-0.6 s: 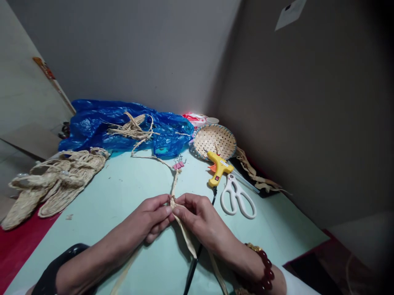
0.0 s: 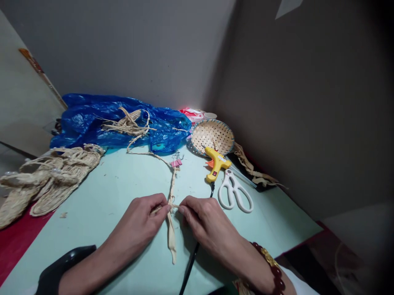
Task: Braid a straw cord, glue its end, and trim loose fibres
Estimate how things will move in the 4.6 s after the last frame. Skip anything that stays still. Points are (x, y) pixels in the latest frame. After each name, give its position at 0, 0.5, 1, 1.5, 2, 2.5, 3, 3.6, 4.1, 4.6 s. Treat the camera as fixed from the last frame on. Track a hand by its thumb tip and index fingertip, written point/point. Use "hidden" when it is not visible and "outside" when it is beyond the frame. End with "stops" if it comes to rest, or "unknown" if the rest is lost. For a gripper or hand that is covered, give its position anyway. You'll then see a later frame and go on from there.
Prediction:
left hand: (171, 205)/(167, 220) (175, 205)/(171, 219) (171, 203)/(174, 210) (167, 204)/(169, 203) unknown
right hand: (183, 207)/(184, 221) (172, 242)/(163, 221) (163, 212)/(165, 208) (169, 205)/(168, 215) (171, 203)/(171, 213) (168, 208)/(171, 213) (172, 210)/(167, 216) (184, 222)/(177, 227) (167, 238)/(157, 232) (163, 218)/(161, 223)

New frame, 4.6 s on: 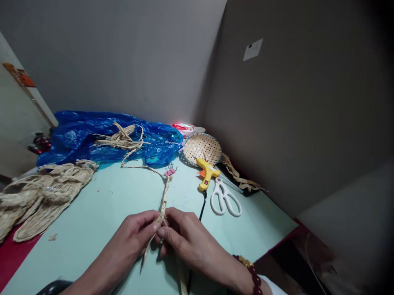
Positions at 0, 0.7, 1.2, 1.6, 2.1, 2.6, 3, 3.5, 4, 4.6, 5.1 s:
braided straw cord: (165, 199) (165, 200) (163, 203) (164, 203) (165, 203) (173, 210) (164, 199) (149, 191) (137, 184) (151, 161) (160, 159)
pink binder clip: (169, 172) (169, 172) (169, 172) (169, 172) (169, 172) (169, 172) (169, 172) (169, 172) (167, 163) (173, 162) (167, 161)
left hand: (168, 221)/(167, 234) (156, 222)/(159, 235) (152, 247)/(168, 232) (155, 252)/(161, 257) (164, 222)/(159, 239) (167, 232)/(159, 250) (161, 220)/(153, 239) unknown
right hand: (162, 226)/(159, 233) (164, 218)/(165, 231) (164, 220)/(161, 236) (164, 222)/(156, 235) (171, 227)/(174, 243) (165, 264)/(155, 246) (165, 246)/(153, 240) (171, 225)/(167, 227) (172, 164)/(172, 165) (175, 165)/(174, 167) (172, 164)/(168, 166)

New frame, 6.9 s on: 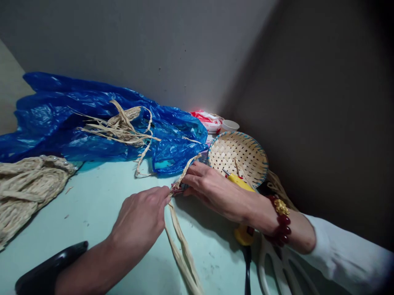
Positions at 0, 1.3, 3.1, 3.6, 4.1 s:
braided straw cord: (180, 179) (184, 194) (191, 193) stops
pink binder clip: (178, 188) (189, 198) stops
left hand: (165, 196)/(170, 206) (188, 226)/(181, 248) unknown
right hand: (184, 188)/(180, 194) (185, 220)/(187, 252) (196, 231)/(192, 244) (196, 253)/(192, 224) (218, 231)/(213, 245)

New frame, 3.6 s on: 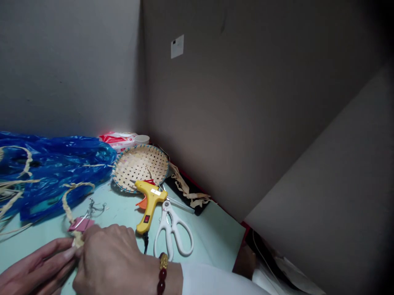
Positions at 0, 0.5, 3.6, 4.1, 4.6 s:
braided straw cord: (73, 223) (70, 224) (62, 214) (56, 219) (60, 214)
bundle of wide corn husk strips: (188, 193) (188, 193) (78, 245) (69, 249) (68, 246)
right hand: (78, 275)/(83, 250) (102, 240)/(100, 255) (93, 216)/(95, 228) (98, 204)/(104, 213) (77, 224)/(85, 213)

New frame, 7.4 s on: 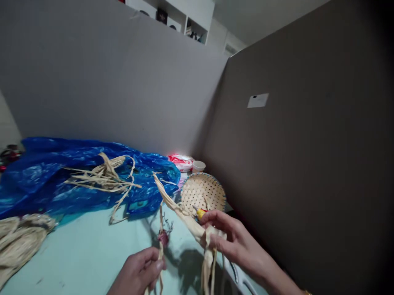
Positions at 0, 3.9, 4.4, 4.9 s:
braided straw cord: (162, 234) hidden hidden (160, 246)
bundle of wide corn husk strips: (197, 229) hidden hidden (241, 211)
thin frayed straw strips: hidden (107, 167) (119, 148) (143, 203)
right hand: (205, 235)/(203, 228) (111, 174)/(115, 169) (120, 158)/(122, 158) (156, 225)/(165, 227)

